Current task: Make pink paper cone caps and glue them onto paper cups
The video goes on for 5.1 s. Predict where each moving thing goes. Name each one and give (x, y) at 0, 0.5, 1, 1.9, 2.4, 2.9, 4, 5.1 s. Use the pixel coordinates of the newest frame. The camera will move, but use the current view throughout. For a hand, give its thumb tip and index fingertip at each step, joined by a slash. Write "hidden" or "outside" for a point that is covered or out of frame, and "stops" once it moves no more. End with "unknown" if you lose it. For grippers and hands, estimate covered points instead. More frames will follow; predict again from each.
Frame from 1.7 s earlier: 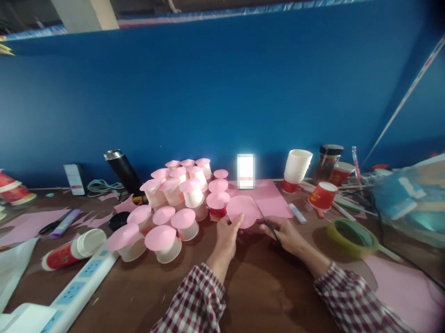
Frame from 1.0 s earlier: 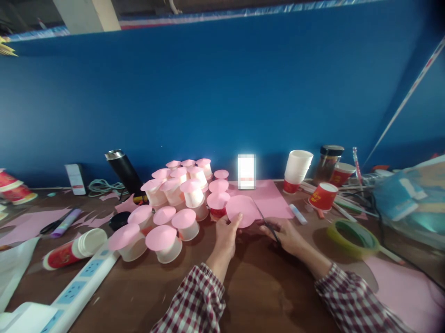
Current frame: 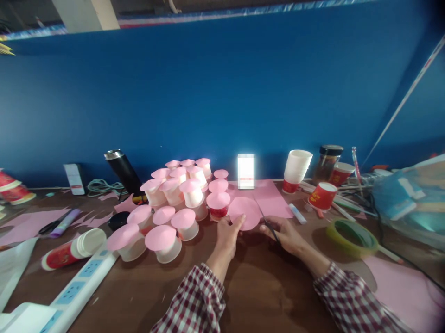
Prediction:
pink paper circle: (245, 213) (244, 214) (243, 212) (241, 212) (244, 211) (256, 217) (241, 209) (244, 210)
scissors: (269, 226) (269, 226) (269, 225) (269, 225) (274, 219) (280, 215) (264, 226) (267, 227)
left hand: (245, 214)/(245, 217) (245, 214)/(244, 216) (243, 213)/(243, 214) (241, 211)/(240, 212) (245, 216)/(243, 210) (257, 222)/(255, 219) (245, 214)/(242, 211) (248, 216)/(246, 212)
right hand: (260, 228)/(259, 229) (261, 228)/(261, 231) (261, 228)/(258, 227) (261, 228)/(262, 231) (266, 220)/(261, 215) (268, 217)/(268, 206) (257, 230)/(253, 225) (258, 229)/(255, 228)

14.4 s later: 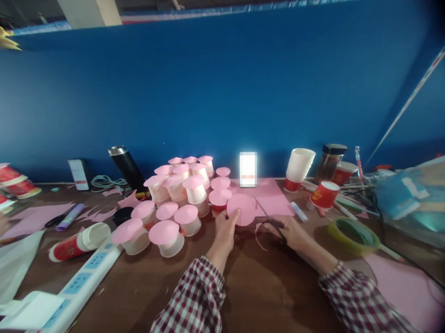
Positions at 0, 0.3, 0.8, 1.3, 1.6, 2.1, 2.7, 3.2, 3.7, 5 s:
left hand: (240, 208)/(239, 207) (243, 210)/(241, 207) (245, 210)/(245, 209) (247, 211)/(248, 210) (247, 212)/(247, 210) (247, 211)/(247, 209) (245, 210)/(245, 209) stops

